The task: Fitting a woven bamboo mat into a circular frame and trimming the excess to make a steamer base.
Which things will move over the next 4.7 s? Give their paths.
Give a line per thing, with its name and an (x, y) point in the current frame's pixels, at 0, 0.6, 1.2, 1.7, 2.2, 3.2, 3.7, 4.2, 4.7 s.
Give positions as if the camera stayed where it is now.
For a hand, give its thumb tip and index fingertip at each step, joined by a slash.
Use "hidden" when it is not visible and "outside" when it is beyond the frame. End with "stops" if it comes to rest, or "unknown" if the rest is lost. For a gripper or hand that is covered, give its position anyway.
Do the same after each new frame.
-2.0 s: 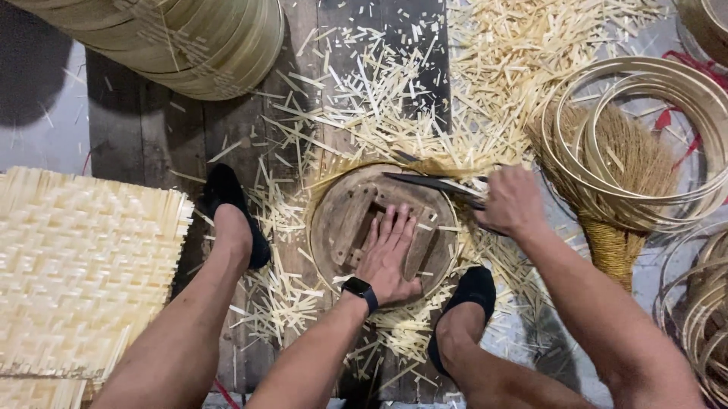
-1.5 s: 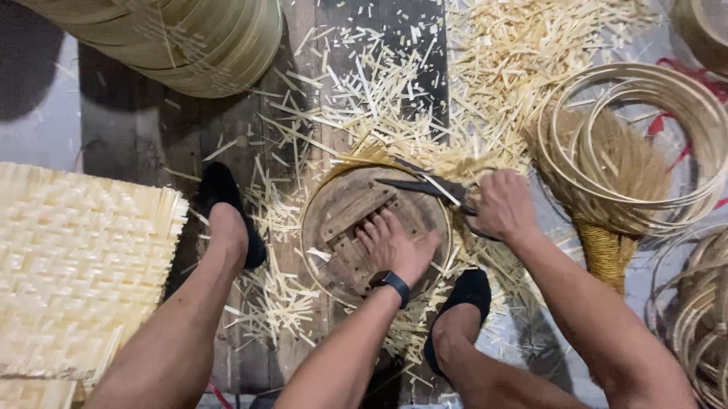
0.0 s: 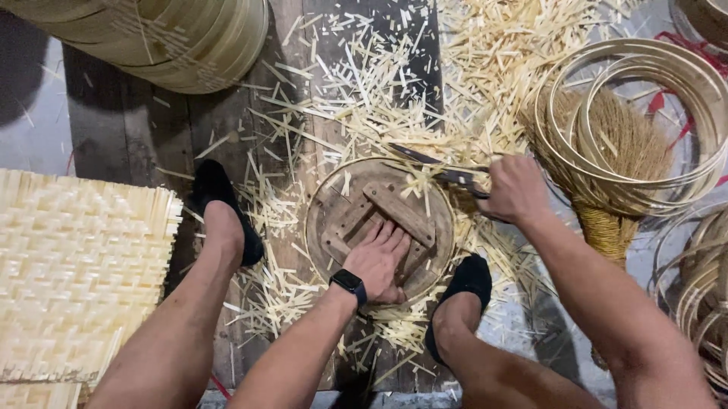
large black scissors: (455, 176) (509, 168) (514, 175) stops
round wooden mold with handle: (380, 232) (377, 236) (381, 243) (383, 242) (377, 239) (381, 201) (406, 201) (451, 214) hidden
round woven bamboo steamer base: (380, 233) (377, 238) (383, 241) (384, 241) (376, 239) (380, 201) (384, 182) (307, 158) (370, 188)
left hand: (399, 297)/(403, 235) (382, 311)/(387, 257) (387, 155)/(373, 163) (360, 167)/(351, 175) (317, 202)/(311, 204) (351, 267)/(345, 265) (351, 268)/(329, 208) (203, 134)/(223, 174) (370, 175)/(356, 152)
right hand: (478, 197)/(501, 184) (503, 200)/(535, 198) (444, 214)/(448, 213) (449, 224)/(456, 223) (442, 246)/(455, 239) (448, 220)/(457, 218) (420, 195)/(387, 205) (499, 224)/(464, 206) (475, 246)/(450, 250)

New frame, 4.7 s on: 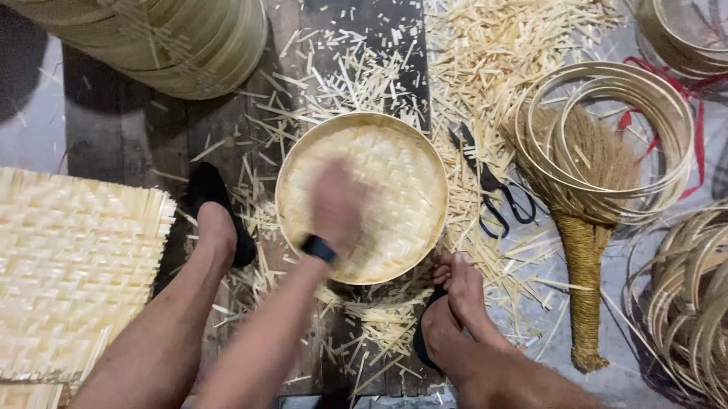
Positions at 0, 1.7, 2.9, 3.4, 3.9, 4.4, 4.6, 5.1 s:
square woven bamboo mat: (66, 275) (66, 275) (371, 209) (386, 207) (387, 196) (378, 211) (374, 208) (373, 194)
left hand: (362, 186)/(350, 164) outside (332, 229)/(329, 210) outside unknown
right hand: (460, 256)/(438, 262) (457, 261)/(449, 269) (450, 209)/(456, 213) (459, 216)/(461, 211) (459, 205)/(462, 209) (388, 239)/(396, 203) (377, 251)/(376, 213) (374, 240)/(374, 203)

